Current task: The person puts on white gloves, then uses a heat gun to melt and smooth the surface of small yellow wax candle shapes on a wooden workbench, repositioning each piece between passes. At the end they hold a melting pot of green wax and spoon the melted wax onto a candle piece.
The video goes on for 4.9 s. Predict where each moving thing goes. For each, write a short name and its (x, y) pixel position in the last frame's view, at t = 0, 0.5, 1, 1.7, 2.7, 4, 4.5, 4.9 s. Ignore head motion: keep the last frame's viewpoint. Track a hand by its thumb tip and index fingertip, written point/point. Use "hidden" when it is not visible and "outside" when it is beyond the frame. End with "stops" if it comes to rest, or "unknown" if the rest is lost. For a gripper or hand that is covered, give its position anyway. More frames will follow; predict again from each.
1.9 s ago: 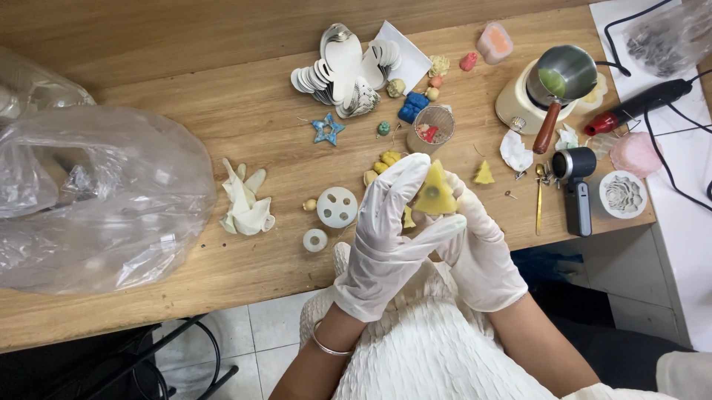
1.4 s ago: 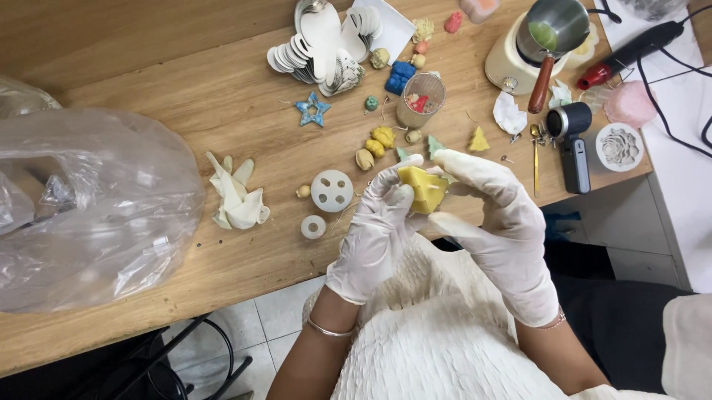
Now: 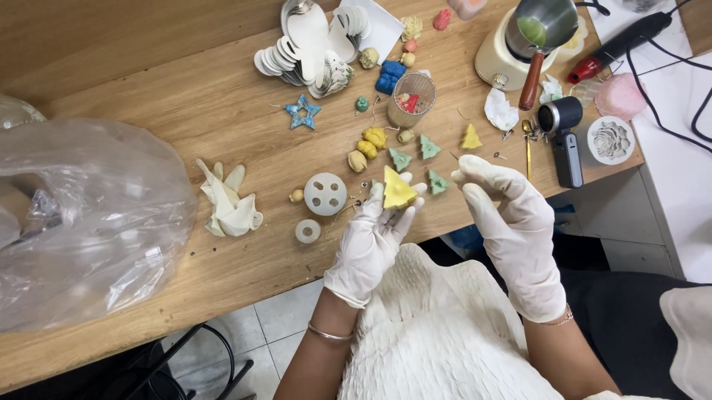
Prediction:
yellow tree-shaped wax candle: (397, 190) (403, 200) (460, 180) (490, 162) (472, 170) (452, 166) (460, 166) (464, 164)
dark gray cordless heat gun: (564, 136) (564, 136) (552, 125) (561, 147) (506, 162) (505, 150) (507, 148) (512, 144)
left hand: (373, 188)/(402, 178) (395, 189)/(404, 186) (442, 167)/(459, 170) (470, 152)/(495, 155) (458, 167)/(470, 151) (438, 162)/(456, 155) (453, 162)/(461, 143) (454, 163)/(466, 145)
right hand: (466, 194)/(469, 165) (542, 182)/(558, 166) (543, 148)/(560, 148) (559, 165)/(546, 161) (502, 186)/(505, 167) (499, 182)/(514, 151) (501, 180)/(516, 150) (505, 177)/(520, 148)

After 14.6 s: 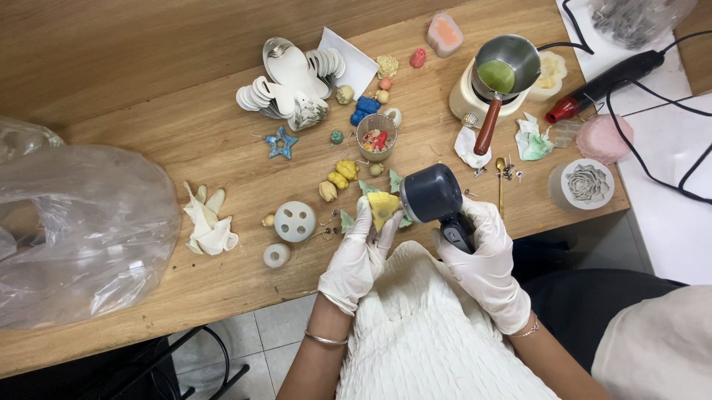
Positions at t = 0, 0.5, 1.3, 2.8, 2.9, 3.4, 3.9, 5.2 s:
left hand: (364, 208)/(378, 197) (364, 205)/(381, 198) (364, 205)/(389, 199) (378, 205)/(398, 190) (379, 205)/(399, 190) (373, 205)/(384, 193) (374, 203)/(389, 192) (371, 206)/(386, 200)

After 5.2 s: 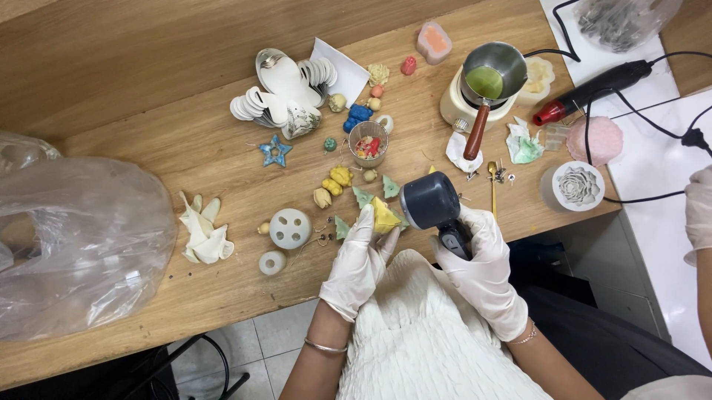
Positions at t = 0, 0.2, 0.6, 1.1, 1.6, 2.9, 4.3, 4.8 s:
yellow tree-shaped wax candle: (384, 218) (381, 219) (372, 222) (353, 234) (340, 237) (366, 251) (427, 260) (365, 237)
dark gray cordless heat gun: (437, 213) (435, 215) (425, 223) (396, 235) (390, 251) (411, 252) (481, 264) (416, 267)
left hand: (364, 211)/(380, 204) (357, 210)/(382, 204) (345, 211)/(381, 211) (332, 227)/(345, 206) (324, 237)/(333, 226) (341, 245)/(359, 230) (414, 256)/(416, 247) (349, 224)/(375, 221)
right hand: (435, 239)/(451, 207) (432, 241)/(449, 209) (422, 250)/(438, 216) (389, 264)/(408, 230) (380, 280)/(405, 251) (403, 283)/(426, 251) (473, 294)/(494, 262) (402, 293)/(428, 269)

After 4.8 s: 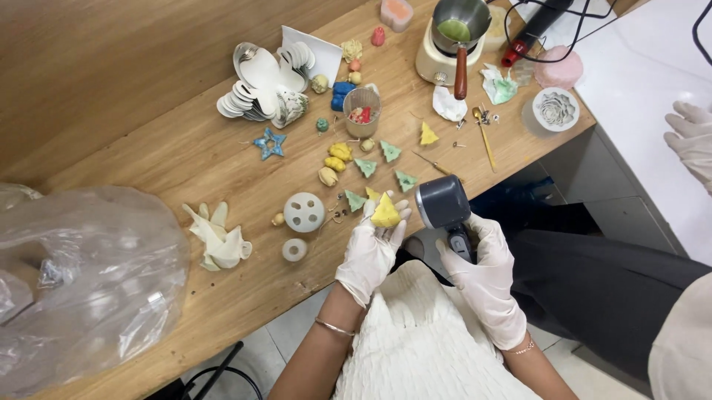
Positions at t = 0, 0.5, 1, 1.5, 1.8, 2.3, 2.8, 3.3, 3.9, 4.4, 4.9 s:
yellow tree-shaped wax candle: (385, 212) (358, 211) (357, 209) (359, 204) (356, 201) (353, 199) (357, 200) (356, 200) (352, 198) (354, 199) (359, 207)
dark gray cordless heat gun: (448, 216) (397, 220) (394, 218) (388, 211) stops
left hand: (368, 203)/(389, 195) (342, 200)/(359, 193) (342, 200)/(354, 192) (337, 196)/(356, 192) (335, 195)/(354, 190) (335, 192)/(350, 186) (338, 193)/(359, 191) (340, 193)/(359, 191) (341, 195)/(370, 196) (356, 228)/(364, 216) (346, 197)/(362, 195)
right hand: (442, 244)/(460, 214) (386, 246)/(407, 221) (378, 244)/(402, 219) (379, 237)/(397, 211) stops

